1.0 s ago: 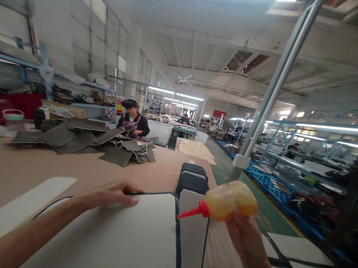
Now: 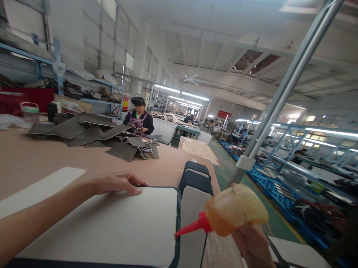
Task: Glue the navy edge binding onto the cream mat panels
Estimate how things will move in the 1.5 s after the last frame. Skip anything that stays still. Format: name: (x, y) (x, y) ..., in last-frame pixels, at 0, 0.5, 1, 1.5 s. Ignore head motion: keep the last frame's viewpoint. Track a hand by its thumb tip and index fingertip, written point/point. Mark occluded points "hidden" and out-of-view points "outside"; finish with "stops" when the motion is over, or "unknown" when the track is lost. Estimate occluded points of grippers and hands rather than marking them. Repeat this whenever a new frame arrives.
cream mat panel with navy edging: (115, 223) (109, 224) (117, 218) (133, 215)
right hand: (241, 215)/(231, 191) (243, 220)/(234, 196) (238, 223)/(248, 204) (229, 219)/(242, 203)

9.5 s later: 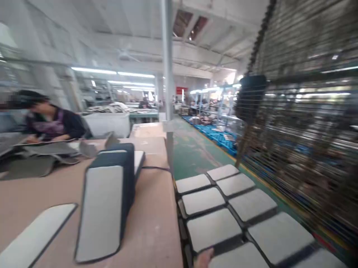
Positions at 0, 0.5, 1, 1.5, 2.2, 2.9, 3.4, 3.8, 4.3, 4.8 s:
glue squeeze bottle with red nozzle: hidden hidden (109, 181) (83, 148) (25, 178) (45, 176) (68, 171) (71, 175) (70, 181) (63, 188)
cream mat panel with navy edging: (102, 212) (102, 212) (109, 205) (5, 262) outside outside outside outside outside outside

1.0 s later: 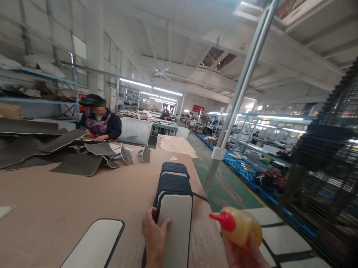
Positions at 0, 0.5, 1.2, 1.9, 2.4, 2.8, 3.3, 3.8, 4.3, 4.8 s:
glue squeeze bottle with red nozzle: (239, 226) (256, 198) (262, 234) (257, 228) (250, 221) (244, 223) (240, 228) (242, 236) stops
cream mat panel with navy edging: (173, 231) outside outside outside outside outside outside outside outside outside
left hand: (164, 217)/(156, 210) (181, 244)/(185, 221) outside outside outside (160, 267)/outside (158, 252)/outside (152, 241)/(155, 255) (147, 237)/(155, 244) (141, 225)/(147, 229)
right hand: (247, 225)/(241, 214) (268, 202)/(254, 181) (275, 232)/(244, 190) (271, 233)/(246, 190) (263, 231)/(246, 199) (255, 231)/(238, 200) (251, 234)/(229, 204) (255, 244)/(228, 221) (255, 243)/(227, 220) unknown

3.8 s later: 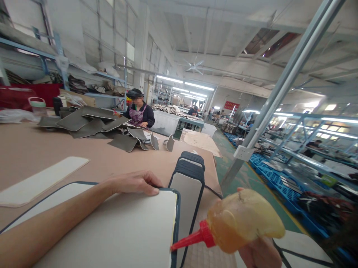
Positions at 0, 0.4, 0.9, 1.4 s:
cream mat panel with navy edging: (103, 231) (103, 230) (105, 225) (124, 214)
left hand: (162, 194)/(163, 205) (159, 191)/(165, 200) (156, 183)/(161, 189) (154, 174)/(158, 175)

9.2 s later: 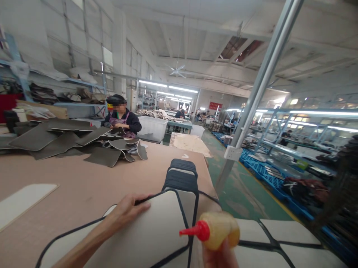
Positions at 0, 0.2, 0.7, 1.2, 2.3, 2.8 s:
glue squeeze bottle with red nozzle: (217, 230) (229, 210) (234, 212) (239, 221) (241, 239) (237, 236)
cream mat panel with navy edging: (129, 238) (109, 257) outside hidden outside outside
left hand: (150, 204)/(156, 201) (146, 223)/(154, 222) (132, 245)/(143, 244) unknown
right hand: (226, 233)/(223, 223) (238, 215)/(240, 197) (244, 219)/(242, 193) (249, 232)/(236, 199) (249, 242)/(231, 209) (248, 250)/(236, 217)

